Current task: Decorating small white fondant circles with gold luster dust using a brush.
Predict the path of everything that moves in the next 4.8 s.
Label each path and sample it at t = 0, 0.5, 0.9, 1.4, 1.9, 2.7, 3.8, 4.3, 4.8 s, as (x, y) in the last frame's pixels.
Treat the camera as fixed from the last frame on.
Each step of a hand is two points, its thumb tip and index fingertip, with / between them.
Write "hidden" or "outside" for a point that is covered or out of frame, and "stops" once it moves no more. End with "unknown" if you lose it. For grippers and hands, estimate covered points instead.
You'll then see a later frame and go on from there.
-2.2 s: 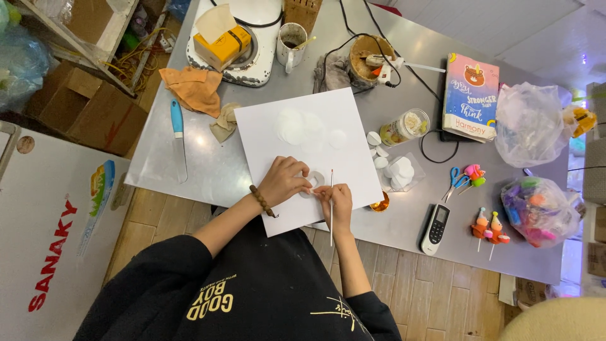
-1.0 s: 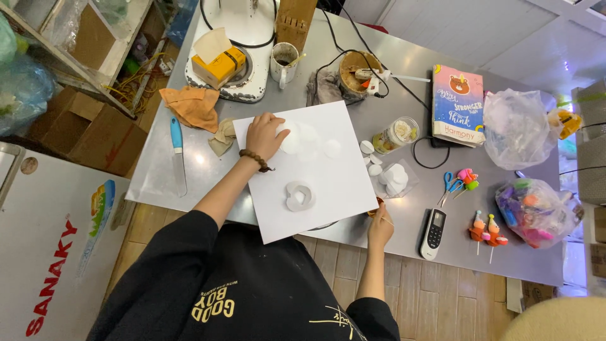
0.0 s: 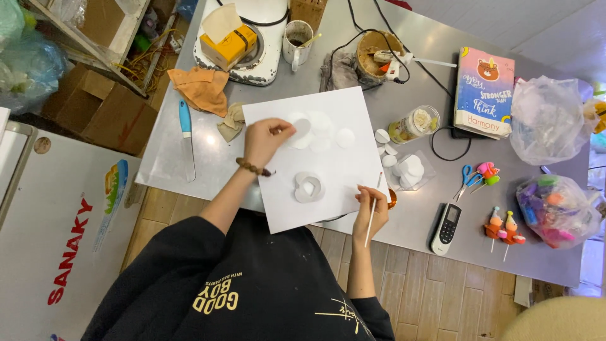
thin white brush: (373, 209) (343, 210) (340, 211) (340, 211) (339, 211) (339, 208) (414, 213) (411, 220) (407, 215)
white fondant circle: (300, 127) (307, 196) (307, 196) (308, 196) (307, 195) (310, 192) hidden hidden hidden
left hand: (293, 132)/(291, 128) (298, 195)/(297, 197) (299, 195)/(296, 199) (299, 194)/(297, 198) (299, 193)/(296, 197) (309, 191)/(303, 193) stops
right hand: (363, 188)/(365, 190) (318, 196)/(332, 200) (317, 193)/(333, 198) (317, 193)/(334, 199) (317, 193)/(332, 199) (317, 192)/(335, 197) (420, 200)/(402, 186) (418, 212)/(407, 214) (394, 200)/(393, 205)

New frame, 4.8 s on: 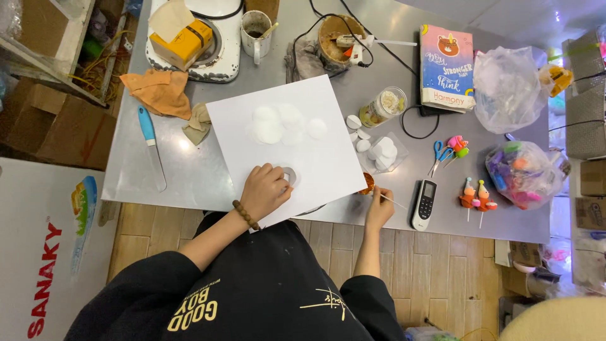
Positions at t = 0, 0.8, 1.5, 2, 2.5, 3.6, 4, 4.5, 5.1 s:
thin white brush: (389, 200) (334, 197) (326, 200) (323, 197) (348, 192) (358, 199) (330, 198) (317, 194) (319, 196)
white fondant circle: hidden hidden hidden hidden hidden (257, 141) (276, 167) (277, 174) (286, 182)
left hand: (291, 185)/(283, 188) (289, 189)/(286, 189) (291, 191)/(285, 190) (291, 193)/(286, 189) (295, 188)/(286, 187) (249, 140)/(247, 137) (268, 166)/(270, 157) (266, 172)/(267, 164) (278, 183)/(277, 175)
right hand: (376, 186)/(376, 192) (319, 186)/(313, 189) (298, 191)/(297, 192) (296, 190)/(295, 192) (335, 177)/(327, 175) (351, 184)/(349, 178) (308, 186)/(318, 186) (295, 181)/(315, 185) (301, 179)/(315, 186)

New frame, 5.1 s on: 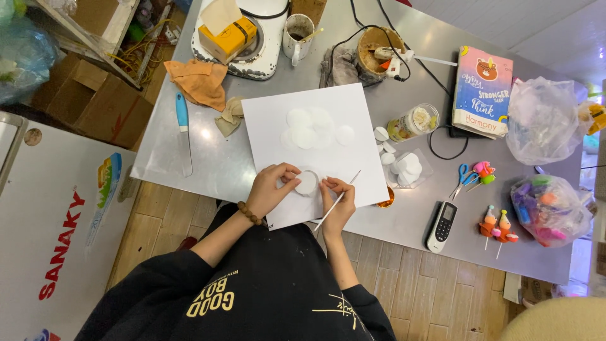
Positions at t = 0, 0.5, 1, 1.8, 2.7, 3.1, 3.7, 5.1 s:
thin white brush: (337, 201) (330, 206) (329, 203) (327, 202) (331, 200) (344, 198) (342, 206) (410, 210)
white fondant circle: (306, 183) (301, 192) (301, 192) (299, 193) hidden hidden hidden hidden
left hand: (298, 182)/(298, 174) (293, 189)/(289, 180) (293, 189)/(289, 181) (300, 187)/(297, 185) (302, 188)/(298, 186) (296, 164)/(295, 162) (314, 193)/(307, 191) (310, 189)/(303, 184)
right hand: (321, 181)/(335, 190) (311, 190)/(324, 196) (309, 189)/(323, 194) (305, 189)/(321, 193) (309, 194)/(323, 196) (321, 189)/(336, 194) (322, 193)/(332, 199) (419, 194)/(402, 182)

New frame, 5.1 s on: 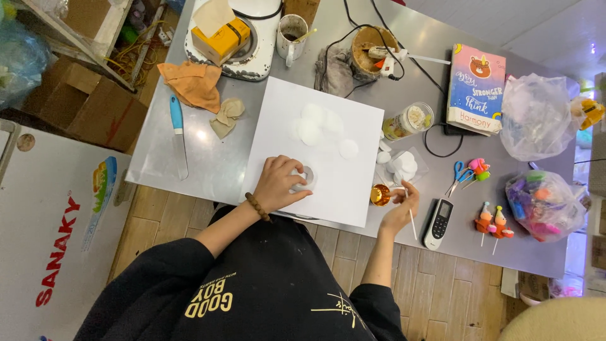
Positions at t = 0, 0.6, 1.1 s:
thin white brush: (410, 210) (405, 210) (337, 204)
right hand: (418, 194)/(401, 182) (393, 192)/(398, 200) (318, 194)/(317, 191)

